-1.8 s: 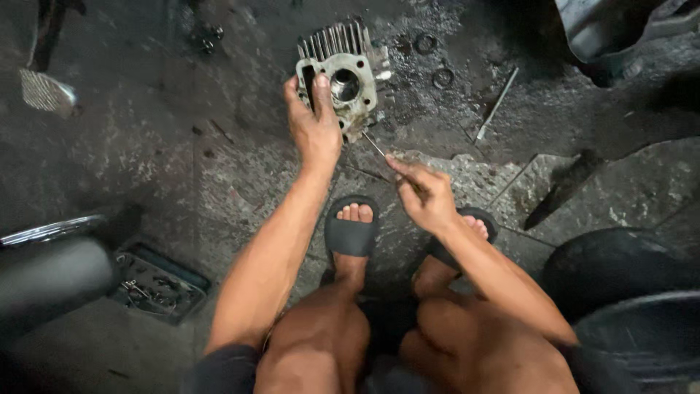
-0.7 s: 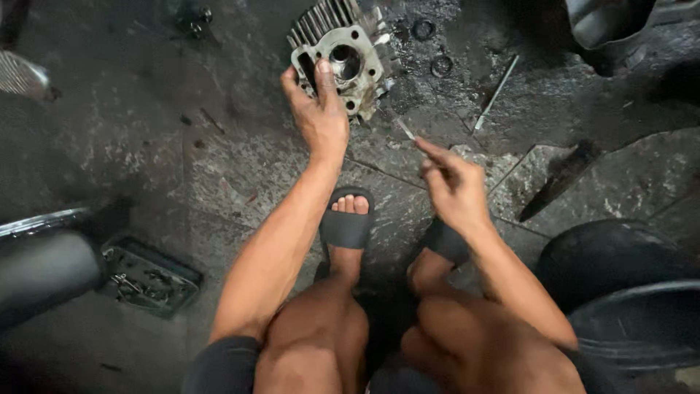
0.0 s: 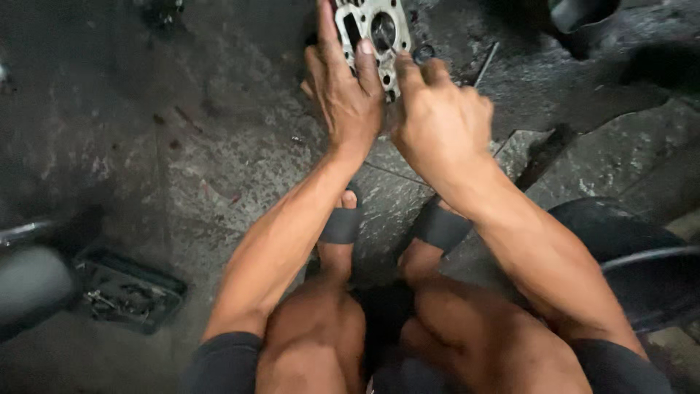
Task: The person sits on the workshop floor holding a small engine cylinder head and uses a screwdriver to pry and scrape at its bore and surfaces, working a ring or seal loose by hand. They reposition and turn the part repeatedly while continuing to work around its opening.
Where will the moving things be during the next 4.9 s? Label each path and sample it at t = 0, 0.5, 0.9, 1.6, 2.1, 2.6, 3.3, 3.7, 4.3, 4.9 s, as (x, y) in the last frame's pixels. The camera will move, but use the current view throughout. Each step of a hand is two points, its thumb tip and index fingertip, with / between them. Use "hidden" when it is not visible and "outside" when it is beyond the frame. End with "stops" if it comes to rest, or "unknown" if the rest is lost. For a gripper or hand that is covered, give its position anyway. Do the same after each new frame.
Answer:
finned metal cylinder head: (374, 35) (375, 37) (356, 32) (340, 34) (362, 37) (325, 31) (342, 65) (337, 58) (327, 59) (359, 53)
yellow-handled screwdriver: (402, 63) (403, 61) (403, 55) (398, 53) (415, 75) (418, 100) (445, 127) (429, 112) (457, 134) (443, 142)
left hand: (368, 46)/(323, 8) (354, 35)/outside (327, 30)/outside (313, 33)/outside outside (353, 84)/(299, 19) (365, 118)/(355, 78) (360, 114)/(341, 81) (353, 113)/(324, 77) (388, 109)/(390, 64)
right hand: (414, 121)/(411, 66) (407, 101)/(403, 57) (414, 90)/(403, 53) (396, 72)/(377, 42) (403, 71)/(392, 37) (421, 120)/(410, 91) (462, 156)/(452, 136) (448, 142)/(434, 111) (462, 152)/(458, 132) (450, 160)/(447, 140)

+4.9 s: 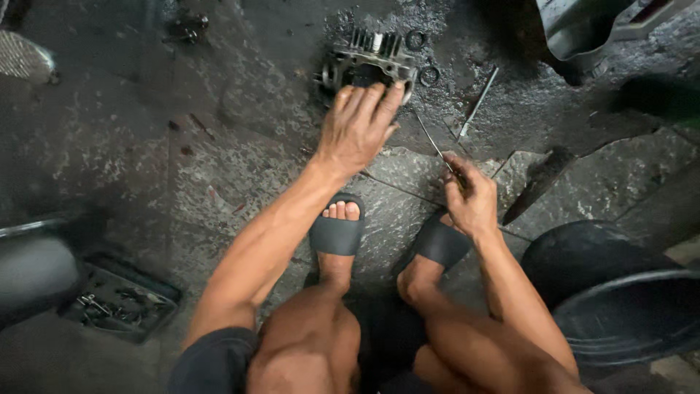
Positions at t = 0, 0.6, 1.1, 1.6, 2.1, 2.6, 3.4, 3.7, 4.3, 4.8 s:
finned metal cylinder head: (367, 72) (368, 79) (366, 79) (366, 79) (373, 67) (377, 114) (372, 130) stops
yellow-handled screwdriver: (444, 160) (462, 174) (447, 171) stops
thin gasket ring: hidden hidden hidden hidden hidden (393, 110) (378, 130) stops
small flat scraper blade: hidden hidden (475, 149) (485, 153) (505, 169) (471, 143) (438, 145) (420, 144) (418, 143) (403, 113)
left hand: (393, 126)/(396, 84) (351, 70)/(331, 56) (302, 71)/(293, 66) (314, 99)/(301, 87) (362, 83)/(375, 49) (389, 99)/(391, 75) (360, 131)/(350, 80) (360, 130)/(353, 83) (375, 116)/(370, 103) (375, 117)/(370, 109)
right hand: (451, 178)/(448, 158) (466, 190)/(466, 171) (465, 144)/(475, 132) (482, 155)/(490, 140) (499, 156)/(499, 154) (470, 143)/(473, 135) (442, 134)/(444, 137) (422, 138)/(428, 138) (419, 137)/(425, 136) (429, 114)/(422, 106)

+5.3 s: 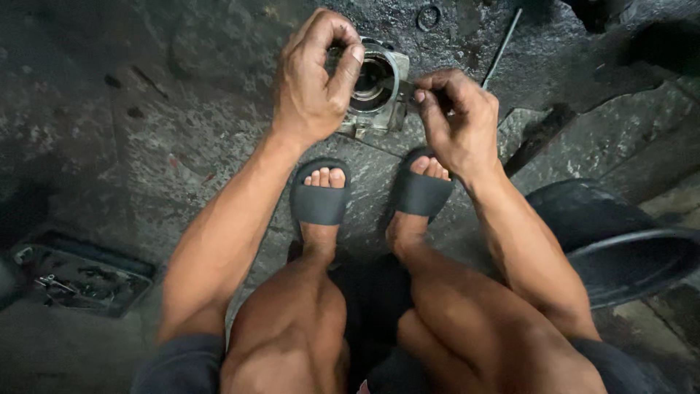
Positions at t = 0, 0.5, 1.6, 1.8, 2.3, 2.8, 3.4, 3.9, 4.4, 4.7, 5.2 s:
finned metal cylinder head: (367, 88) (367, 88) (367, 88) (367, 88) (367, 88) (357, 71) (388, 40) (388, 35) (391, 37) (392, 42) (387, 41)
thin gasket ring: (370, 80) (340, 51) hidden hidden outside stops
small flat scraper blade: (409, 93) (375, 115) (383, 54) (378, 40) (371, 33) (355, 62) (445, 58) (445, 13) outside outside (417, 18)
left hand: (355, 46)/(348, 42) (306, 24)/(304, 22) (336, 46)/outside (349, 34)/(344, 5) (354, 14)/(346, 18) (318, 6)/(332, 9) outside (371, 26)/outside (388, 8)/outside outside (342, 1)/outside
right hand: (419, 96)/(419, 87) (400, 116)/(401, 109) (399, 69)/(401, 54) (396, 55)/(397, 42) (382, 51)/(376, 34) (390, 61)/(387, 51) (456, 31)/(454, 23) (443, 1)/outside outside outside (427, 21)/(429, 7)

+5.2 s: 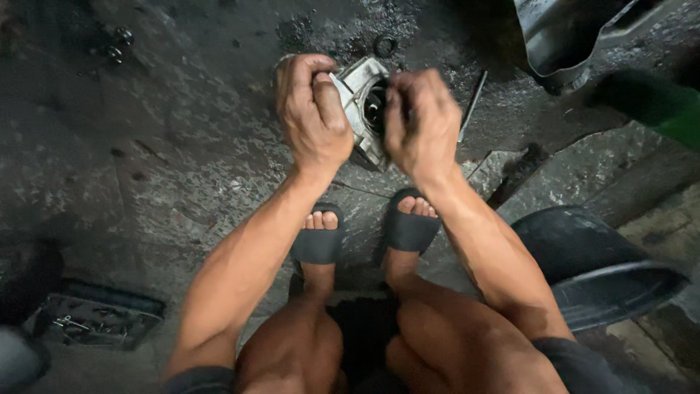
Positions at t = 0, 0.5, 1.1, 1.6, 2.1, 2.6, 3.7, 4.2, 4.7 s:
right hand: (399, 88)/(399, 79) (389, 96)/(390, 87) (402, 84)/(405, 72) (394, 92)/(396, 84) (389, 92)/(390, 85) (393, 91)/(394, 83) (385, 94)/(384, 85) (385, 97)/(382, 87) (385, 101)/(380, 93)

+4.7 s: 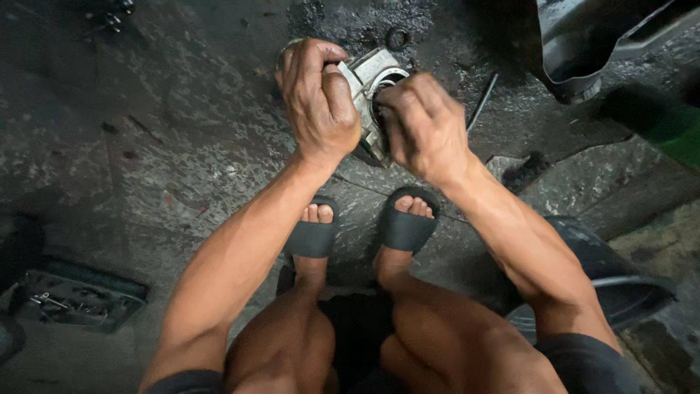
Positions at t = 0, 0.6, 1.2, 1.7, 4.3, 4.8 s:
left hand: (333, 70)/(339, 58) (337, 62)/(346, 52) (348, 61)/(357, 54) (347, 58)/(357, 49) unknown
right hand: (393, 97)/(389, 87) (392, 106)/(390, 94) (398, 105)/(399, 97) (394, 115)/(392, 107) (392, 114)/(389, 109) (394, 130)/(394, 127)

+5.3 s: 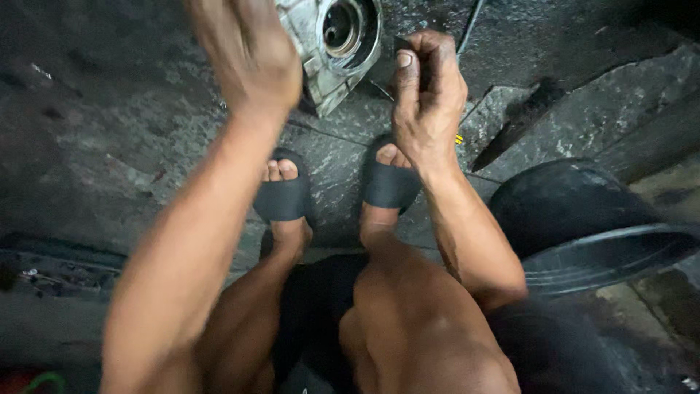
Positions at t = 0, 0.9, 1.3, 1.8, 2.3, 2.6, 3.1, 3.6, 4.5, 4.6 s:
finned metal cylinder head: (330, 44) (324, 37) (328, 34) (309, 31) (303, 24) (302, 17) stops
small flat scraper blade: (402, 47) (369, 62) (367, 62) (363, 62) (352, 61) hidden hidden hidden hidden hidden
left hand: outside (304, 9)/outside (309, 6)/outside (277, 28)/outside (274, 40)/outside (276, 27)/outside stops
right hand: (414, 54)/(416, 48) (387, 48)/(381, 38) (385, 40)/(384, 35) (357, 77)/(362, 70) (345, 76)/(350, 69) (345, 61)/(332, 44) (342, 68)/(327, 47) (348, 70)/(328, 45) (360, 76)/(337, 54) (360, 76)/(334, 54)

